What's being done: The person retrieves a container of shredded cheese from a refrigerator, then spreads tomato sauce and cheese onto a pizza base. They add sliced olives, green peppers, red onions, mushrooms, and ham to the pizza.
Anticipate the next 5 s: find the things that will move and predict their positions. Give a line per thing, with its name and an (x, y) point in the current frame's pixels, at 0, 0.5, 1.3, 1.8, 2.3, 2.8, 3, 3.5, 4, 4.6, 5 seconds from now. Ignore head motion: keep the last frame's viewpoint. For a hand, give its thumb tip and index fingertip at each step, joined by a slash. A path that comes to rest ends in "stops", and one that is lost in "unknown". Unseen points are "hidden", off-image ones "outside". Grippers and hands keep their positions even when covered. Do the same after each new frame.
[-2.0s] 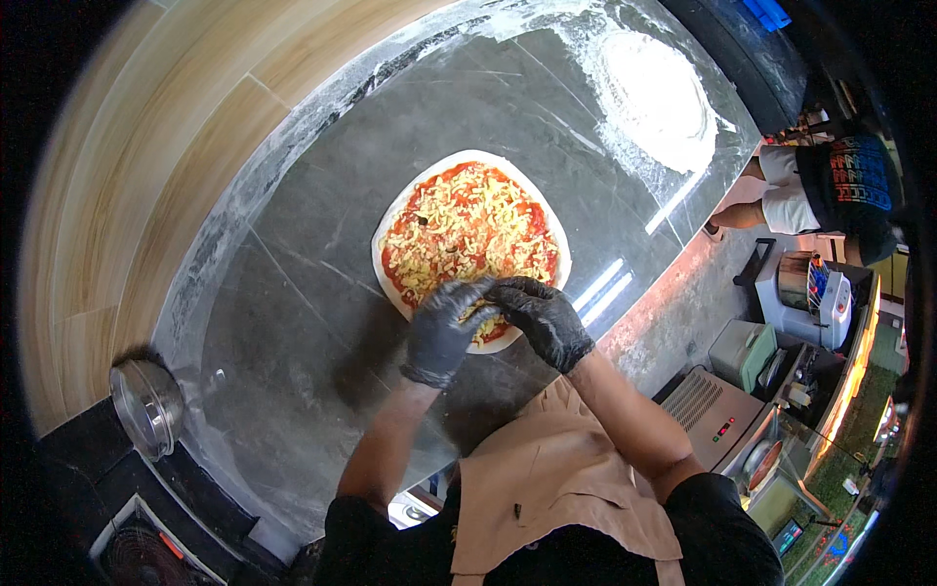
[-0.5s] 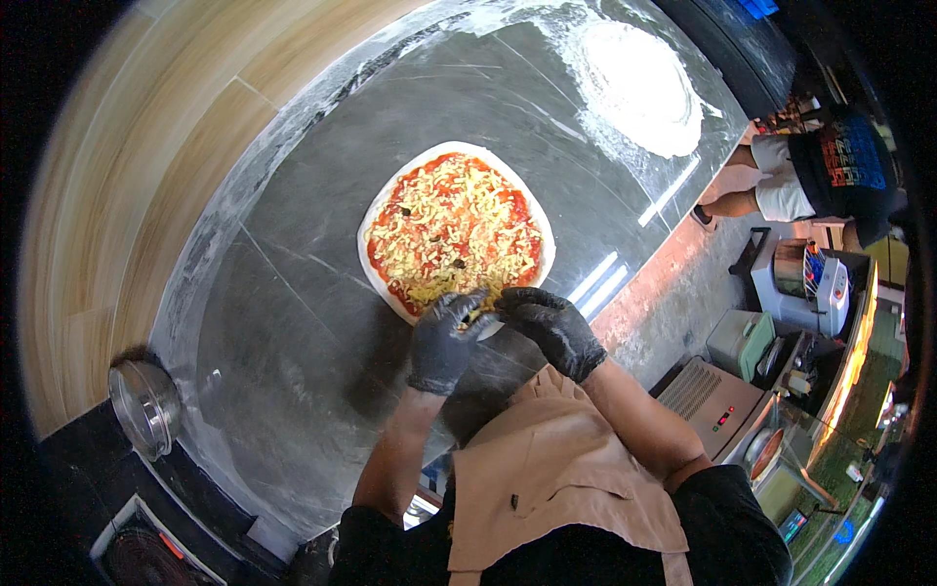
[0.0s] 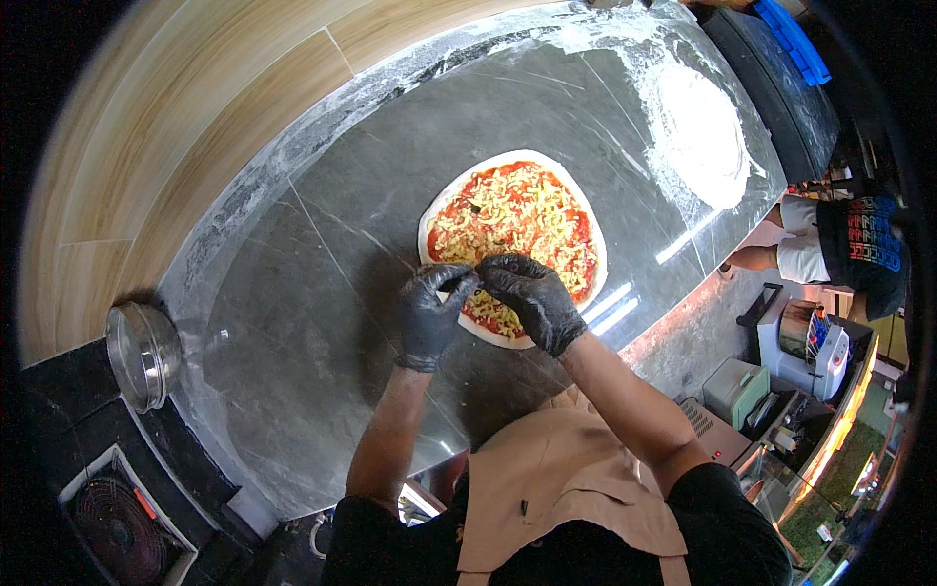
handful of sliced black olives: (482, 272) (491, 290) (512, 317) (511, 315) (527, 327) hidden hidden hidden hidden hidden hidden
left hand: (470, 281)/(464, 268) (487, 302)/(482, 283) (464, 296)/(457, 285) (501, 315)/(499, 296) (526, 343)/(523, 322) (509, 338)/(508, 324) (588, 393)/(593, 383) (651, 485)/(651, 479) (666, 478)/(668, 474) (657, 483)/(654, 482) (654, 484)/(652, 479)
right hand: (496, 275)/(486, 264) (501, 298)/(491, 287) (520, 321)/(513, 307) (524, 322)/(515, 311) (531, 332)/(525, 322) (597, 371)/(594, 359) (672, 408)/(668, 404) (656, 565)/(659, 563) (626, 570)/(622, 569) (595, 571)/(594, 570) (596, 573)/(597, 573)

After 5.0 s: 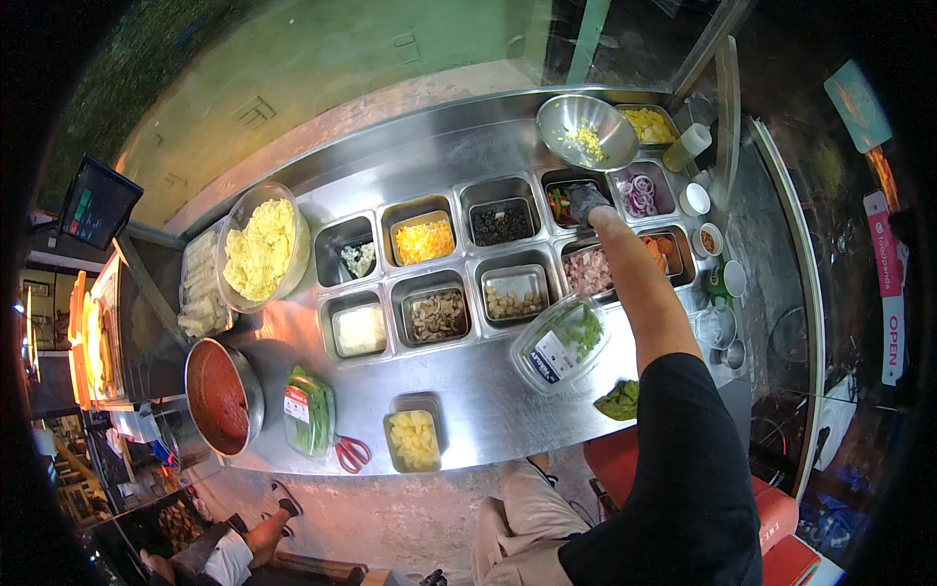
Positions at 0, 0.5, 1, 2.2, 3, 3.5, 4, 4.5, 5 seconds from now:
bunch of green and red pepper strips: (562, 202) (582, 195) (569, 203) outside outside outside outside outside outside
left hand: (442, 583)/(441, 574) (445, 578)/(441, 568) (446, 555)/(442, 545) outside outside outside outside outside outside
right hand: (569, 203)/(566, 190) (591, 191)/(588, 182) (579, 206)/(576, 187) outside outside outside outside outside outside

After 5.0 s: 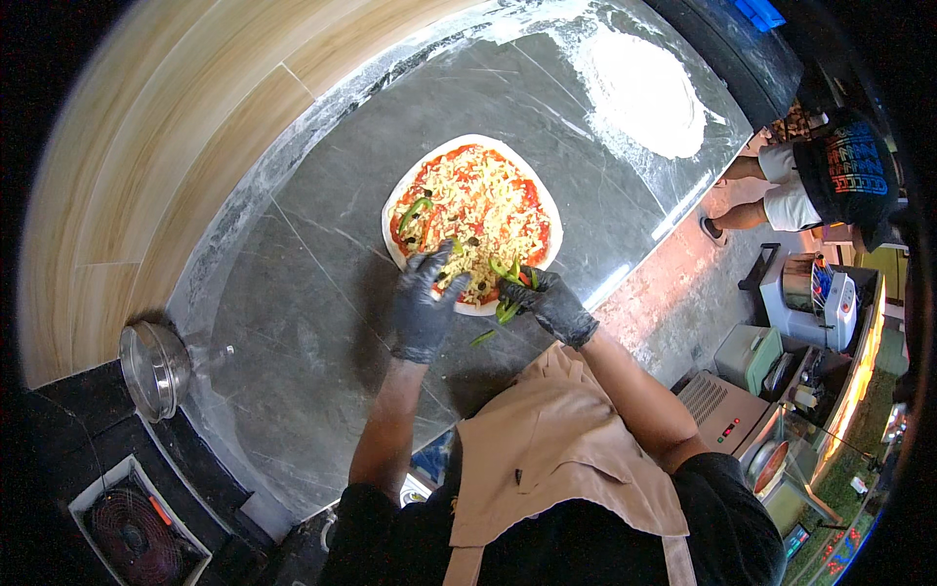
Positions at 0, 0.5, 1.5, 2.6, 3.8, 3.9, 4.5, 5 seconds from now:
bunch of green and red pepper strips: (512, 287) (539, 295) (579, 311) (642, 579) stops
left hand: (463, 276)/(452, 251) (455, 277)/(449, 269) (482, 281)/(485, 276) (651, 492)/(650, 484) (666, 493)/(665, 486) (660, 489)/(658, 483) (699, 494)/(697, 489) (724, 497)/(723, 492)
right hand: (506, 285)/(497, 286) (530, 292)/(524, 297) (571, 310)/(561, 309) (641, 581)/(640, 581) outside outside (600, 582)/(596, 580) (600, 578)/(596, 577)

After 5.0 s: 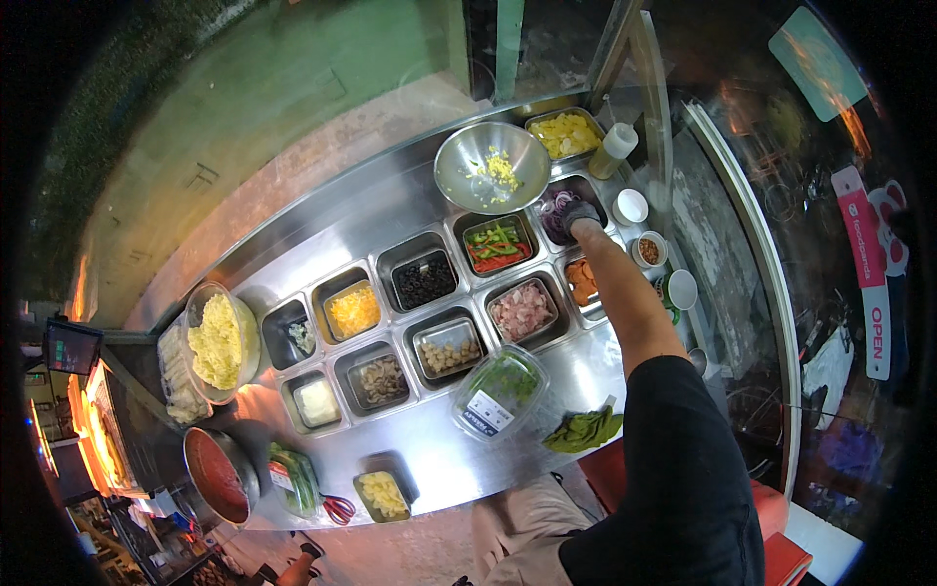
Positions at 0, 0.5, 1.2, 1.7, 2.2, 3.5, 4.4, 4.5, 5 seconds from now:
handful of red onion rings: (561, 212) (572, 215) (505, 371) outside outside outside stops
left hand: (336, 562)/(334, 550) (384, 566)/(381, 555) (440, 579)/(434, 568) outside outside outside outside outside outside
right hand: (559, 211)/(563, 212) (560, 207)/(555, 208) (512, 321)/(493, 320) outside outside outside stops

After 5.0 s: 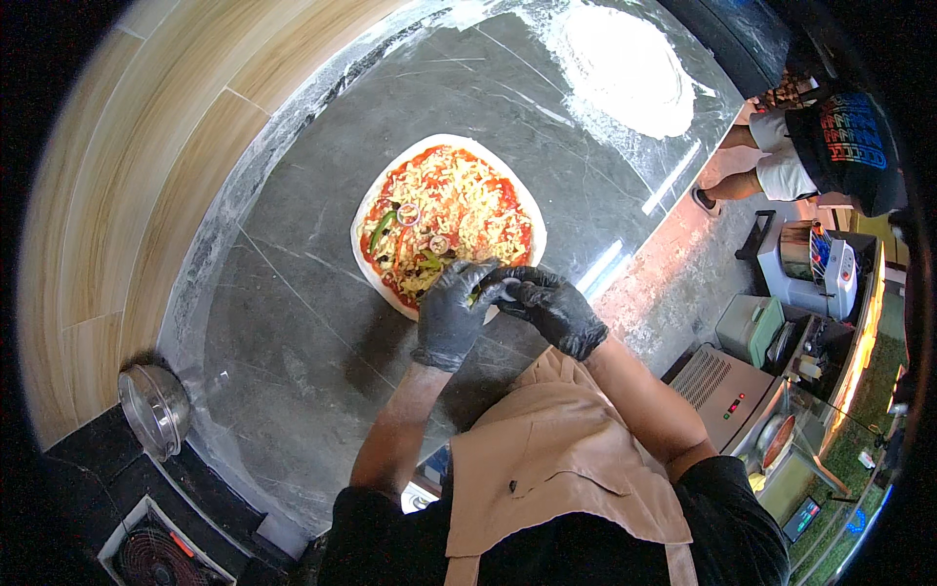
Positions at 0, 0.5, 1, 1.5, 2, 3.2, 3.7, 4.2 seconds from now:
handful of red onion rings: (505, 287) (522, 317) (535, 287) (539, 292) (498, 309) (492, 319) (470, 314) (472, 316)
left hand: (500, 286)/(494, 262) (511, 321)/(505, 310) (465, 271)/(456, 258) (482, 264)/(482, 253) (379, 264)/(369, 259) (466, 320)/(451, 299) (463, 313)/(460, 305) (465, 317)/(461, 300)
right hand: (514, 281)/(496, 276) (527, 317)/(512, 306) (545, 283)/(528, 271) (548, 290)/(534, 279) (502, 305)/(494, 293) (506, 298)/(465, 284) (484, 329)/(480, 314) (486, 326)/(480, 315)

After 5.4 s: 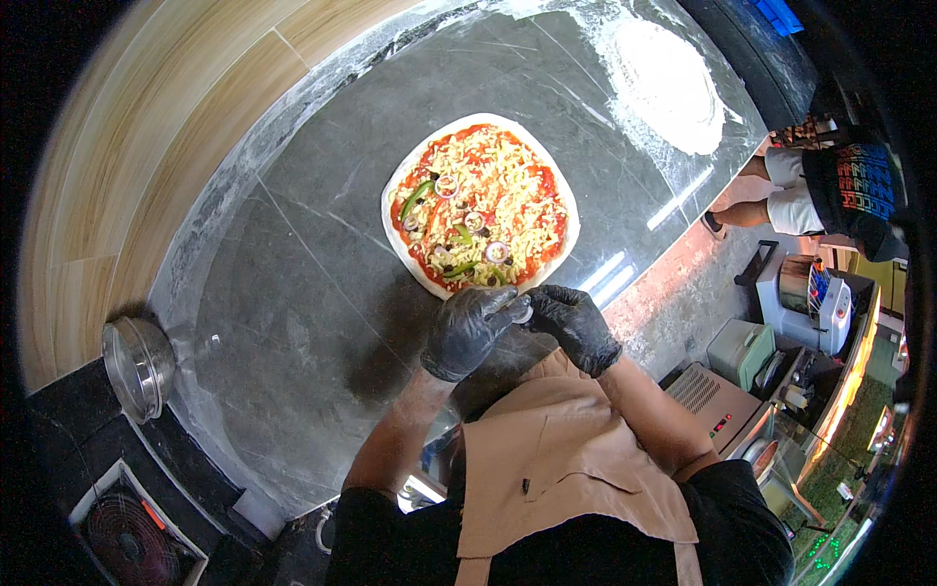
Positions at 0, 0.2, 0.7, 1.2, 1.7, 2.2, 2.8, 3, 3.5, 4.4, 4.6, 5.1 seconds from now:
handful of red onion rings: (521, 312) (519, 319) (501, 331) (504, 338) (517, 348) (524, 340) (482, 272) (487, 257) (500, 284) hidden hidden hidden
left hand: (512, 317)/(521, 303) (509, 314)/(517, 302) (448, 291)/(446, 276) (506, 335)/(498, 325) (512, 353)/(506, 337) (517, 351)/(512, 334) (467, 275)/(463, 262) (420, 235)/(416, 225) (409, 183)/(403, 174) (621, 398)/(631, 389) (625, 415)/(635, 409) (647, 482)/(653, 475)
right hand: (535, 302)/(522, 299) (531, 306)/(522, 303) (526, 299)/(517, 289) (527, 327)/(521, 310) (520, 341)/(511, 322) (524, 331)/(520, 323) (502, 274)/(503, 264) (497, 259)/(501, 253) (516, 283)/(513, 270) (612, 383)/(624, 367) (630, 445)/(637, 444) (657, 547)/(658, 545)

